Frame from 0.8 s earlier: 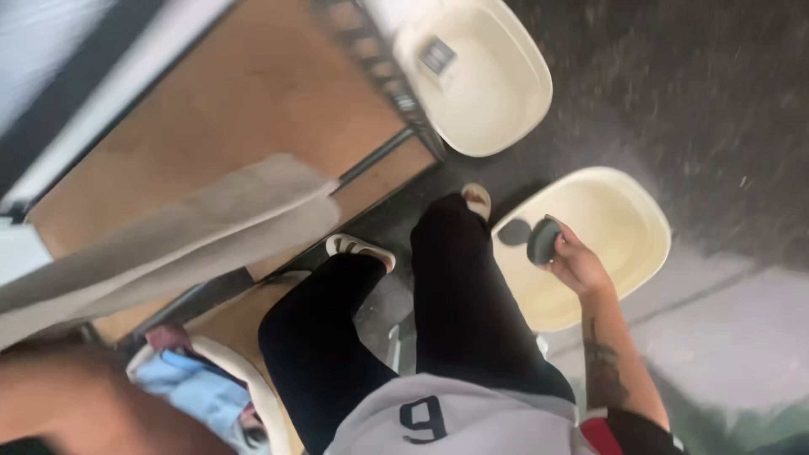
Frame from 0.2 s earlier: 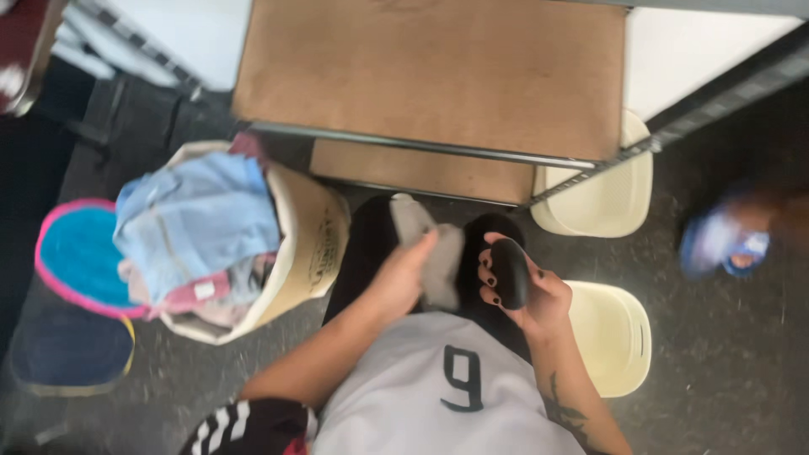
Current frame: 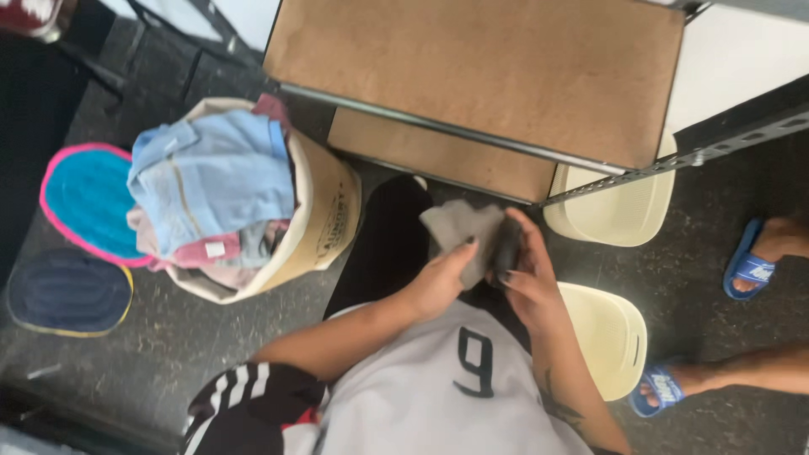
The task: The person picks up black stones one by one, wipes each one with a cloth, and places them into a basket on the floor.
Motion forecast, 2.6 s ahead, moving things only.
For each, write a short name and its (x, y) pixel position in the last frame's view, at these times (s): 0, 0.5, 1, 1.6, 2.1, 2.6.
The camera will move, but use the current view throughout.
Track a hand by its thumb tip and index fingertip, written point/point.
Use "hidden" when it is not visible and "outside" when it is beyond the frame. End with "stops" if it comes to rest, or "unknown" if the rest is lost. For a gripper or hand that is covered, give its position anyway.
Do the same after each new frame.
black stone: (507, 248) (502, 254) (514, 253) (532, 247) (527, 248) (506, 252)
gray cloth: (461, 234) (470, 230) (473, 234) (482, 238) (476, 236) (471, 236)
left hand: (480, 233)/(491, 237) (477, 236)/(519, 243) (483, 264)/(506, 258) (492, 272)/(524, 260) (494, 270)/(531, 259) (500, 277)/(525, 262)
right hand: (502, 279)/(511, 211) (489, 274)/(534, 224) (505, 272)/(539, 222) (517, 273)/(551, 219) (520, 271)/(547, 222) (508, 260)/(518, 224)

